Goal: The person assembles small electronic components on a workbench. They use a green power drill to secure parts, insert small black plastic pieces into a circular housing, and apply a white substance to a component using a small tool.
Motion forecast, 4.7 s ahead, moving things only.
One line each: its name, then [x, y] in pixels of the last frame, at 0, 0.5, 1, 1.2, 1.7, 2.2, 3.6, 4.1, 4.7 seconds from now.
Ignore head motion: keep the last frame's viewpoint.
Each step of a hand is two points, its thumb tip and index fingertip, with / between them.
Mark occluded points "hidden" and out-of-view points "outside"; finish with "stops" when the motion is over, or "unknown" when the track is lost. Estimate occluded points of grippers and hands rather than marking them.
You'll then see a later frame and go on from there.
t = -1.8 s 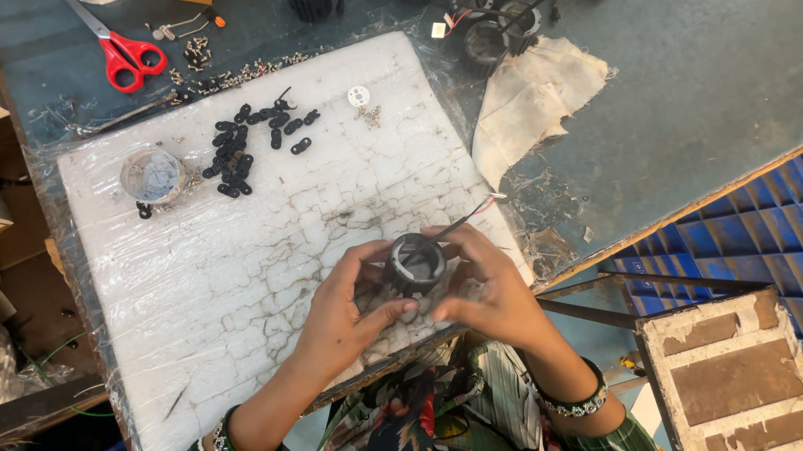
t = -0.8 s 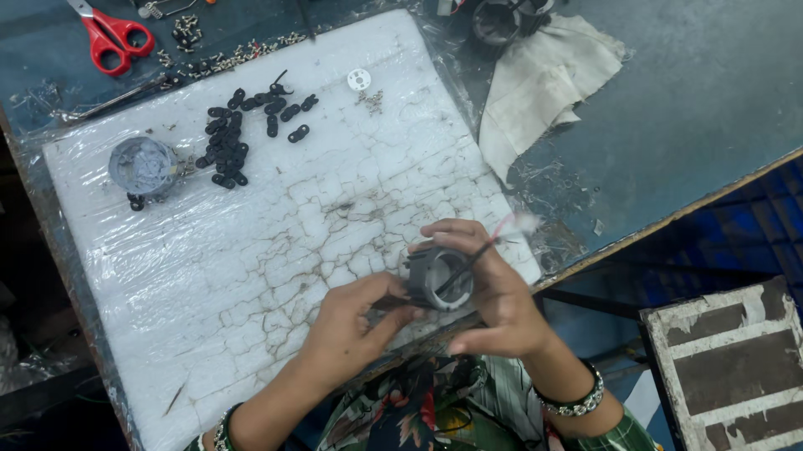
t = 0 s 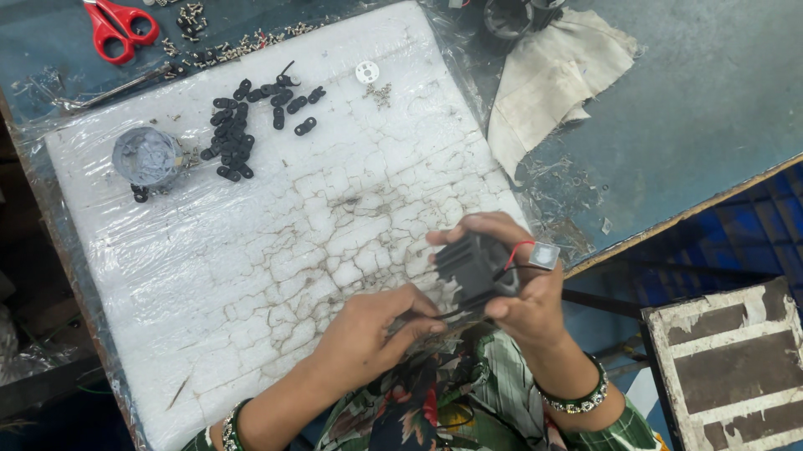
black cylindrical lamp housing: [477, 269] [443, 268] [439, 274] [449, 279] [453, 281] [443, 278] [444, 289] stops
square LED chip with wires: [542, 256] [435, 260] [433, 269] [440, 278] [449, 274] [446, 270] [451, 277] [446, 277] [452, 275]
left hand: [436, 328]/[432, 319] [447, 384]/[434, 361] [414, 287]/[414, 252] [427, 288]/[440, 260] [426, 286]/[433, 263] [433, 279]/[433, 255] [439, 288]/[431, 276] [420, 243]/[422, 230] [352, 72]/[336, 57]
right hand: [487, 305]/[466, 225] [421, 308]/[433, 237] [408, 299]/[442, 239] [411, 299]/[446, 241] [422, 311]/[455, 247] [443, 284]/[458, 250] [464, 288]/[467, 269] [457, 284]/[459, 271] [462, 281]/[463, 268]

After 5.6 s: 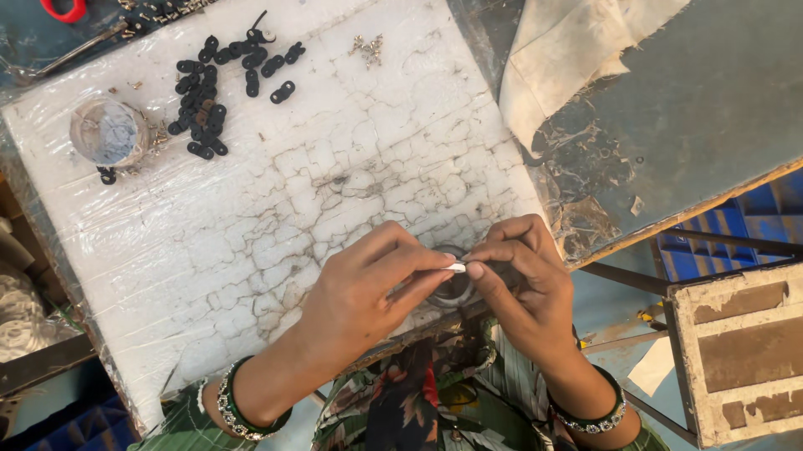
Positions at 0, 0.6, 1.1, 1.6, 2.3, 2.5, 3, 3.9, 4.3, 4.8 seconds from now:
white round plastic holder: [454, 267] [457, 272] [450, 272] [450, 273] [447, 281] [452, 283] [451, 282] [464, 299] stops
square LED chip with wires: [460, 264] [463, 267] [453, 272] [452, 274] [449, 281] hidden hidden hidden [461, 304] [465, 305]
left hand: [447, 281]/[446, 259] [445, 286]/[448, 274] [443, 295]/[441, 270] [439, 287]/[443, 272] [436, 290]/[438, 278] [439, 293]/[442, 283] [445, 295]/[441, 273] [440, 312]/[439, 290] [439, 316]/[440, 285] [456, 336]/[451, 294]
right hand: [470, 267]/[471, 257] [470, 276]/[474, 267] [493, 323]/[478, 311] outside/[468, 450] [466, 373]/[457, 335] [435, 337]/[427, 298] [463, 287]/[468, 265] [473, 290]/[486, 285] [467, 298]/[482, 301] [474, 300]/[485, 306]

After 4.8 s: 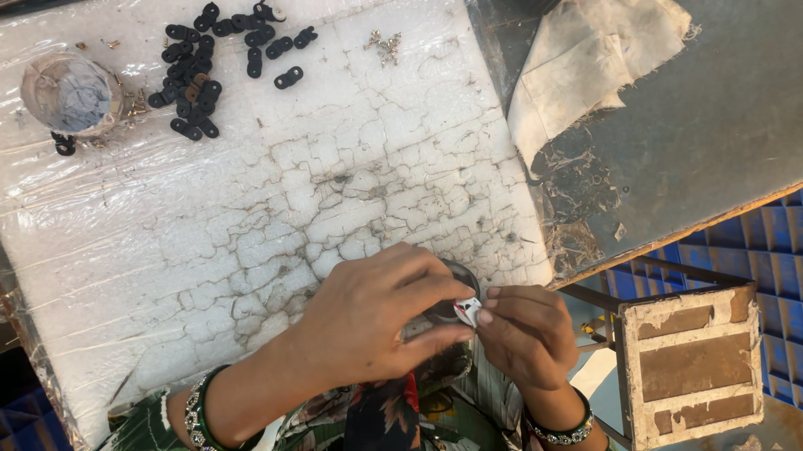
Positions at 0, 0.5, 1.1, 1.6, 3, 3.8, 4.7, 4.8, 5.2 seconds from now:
small flat applicator stick: hidden hidden hidden hidden [83, 87] [24, 57] [52, 76] [36, 80] [35, 67]
left hand: [463, 343]/[458, 300] [453, 334]/[461, 299] [465, 334]/[464, 304] [446, 323]/[459, 315] [440, 317]/[457, 305] [455, 290]/[449, 280] [456, 285]/[454, 273] [456, 286]/[455, 276] [454, 288]/[468, 280]
right hand: [472, 305]/[487, 312] [475, 306]/[484, 311] [473, 302]/[487, 305] [480, 304]/[488, 311] [166, 96]/[117, 81] [38, 44]/[26, 34] [62, 63]/[47, 58] [47, 69]/[28, 63] [54, 52]/[25, 53]

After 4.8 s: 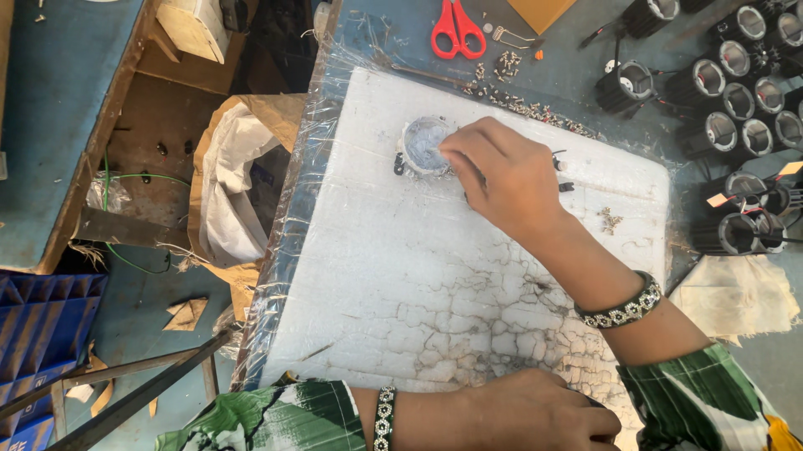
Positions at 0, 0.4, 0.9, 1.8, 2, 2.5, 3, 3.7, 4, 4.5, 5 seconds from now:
small flat applicator stick: [437, 152] [436, 143] [439, 162] [445, 161] [443, 144] [448, 141] [444, 133] [435, 150] [457, 130] [454, 139] [464, 118]
left hand: outside/[588, 444] outside outside outside outside outside outside outside outside outside outside
right hand: [447, 150]/[449, 146] [451, 142]/[448, 138] [473, 165]/[453, 162] [475, 160]/[460, 159] [462, 133]/[461, 132] [472, 133]/[468, 129] [463, 119]/[464, 117] [462, 144]/[446, 144] [478, 115]/[477, 108] [467, 126]/[469, 121] [490, 106]/[487, 106]

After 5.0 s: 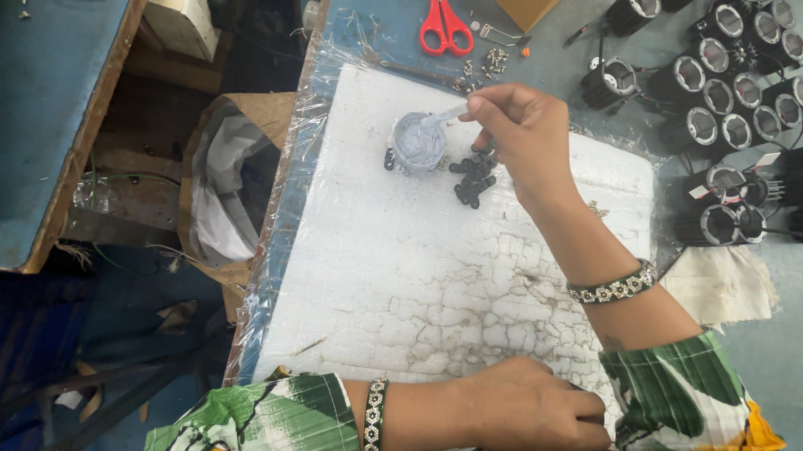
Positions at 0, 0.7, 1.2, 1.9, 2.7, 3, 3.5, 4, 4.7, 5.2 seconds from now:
small flat applicator stick: [448, 114] [505, 133] [678, 361] [592, 436] [591, 443] [595, 448] [592, 443] [605, 450] [611, 447] [594, 264]
left hand: [578, 446]/[588, 442] [575, 438]/[590, 438] [559, 416]/[574, 414] [560, 424]/[575, 422] [559, 423]/[574, 422] [562, 423]/[573, 422] [561, 424]/[574, 421] [560, 425]/[573, 424] [561, 424]/[571, 422] [565, 420]/[580, 422]
right hand: [472, 102]/[469, 101] [538, 128]/[526, 123] [728, 362]/[718, 349] [630, 434]/[623, 420] outside outside outside outside outside [631, 272]/[631, 263]

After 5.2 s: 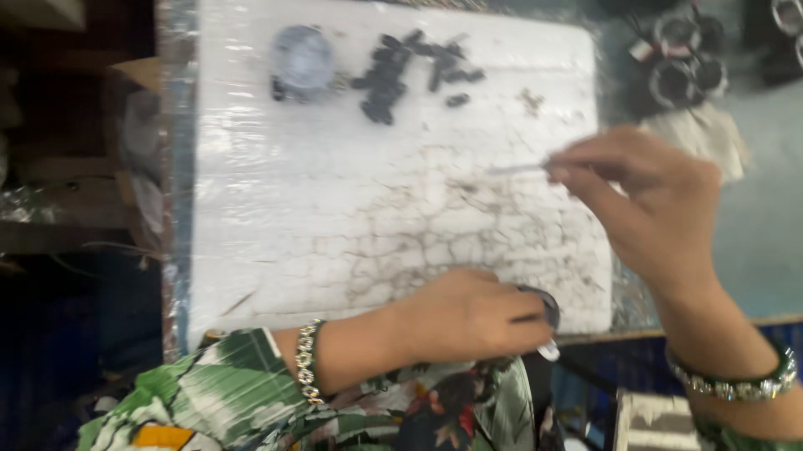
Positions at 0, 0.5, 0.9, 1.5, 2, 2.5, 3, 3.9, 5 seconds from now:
white round plastic holder: [548, 350] [536, 349] [533, 344] [539, 339] [528, 342] [526, 345] [524, 325] [521, 323] [529, 321]
small flat applicator stick: [521, 168] [306, 64] [327, 76] stops
square LED chip with wires: hidden hidden hidden [539, 338] [529, 341] [526, 344] [525, 323] [521, 323] [530, 320]
left hand: [518, 335]/[530, 335] [519, 336]/[525, 333] [509, 332]/[516, 327] [517, 344]/[525, 329] [508, 341]/[529, 331] [504, 342]/[527, 332] [514, 334]/[503, 317] [526, 324]/[504, 306] [529, 333]/[537, 311]
right hand: [563, 167]/[560, 158] [339, 65]/[322, 64] [404, 128]/[393, 65] [548, 360]/[563, 345] [523, 347]/[546, 343] [521, 351]/[539, 345] [530, 335]/[533, 330] [530, 334]/[525, 333] [540, 328]/[579, 309]

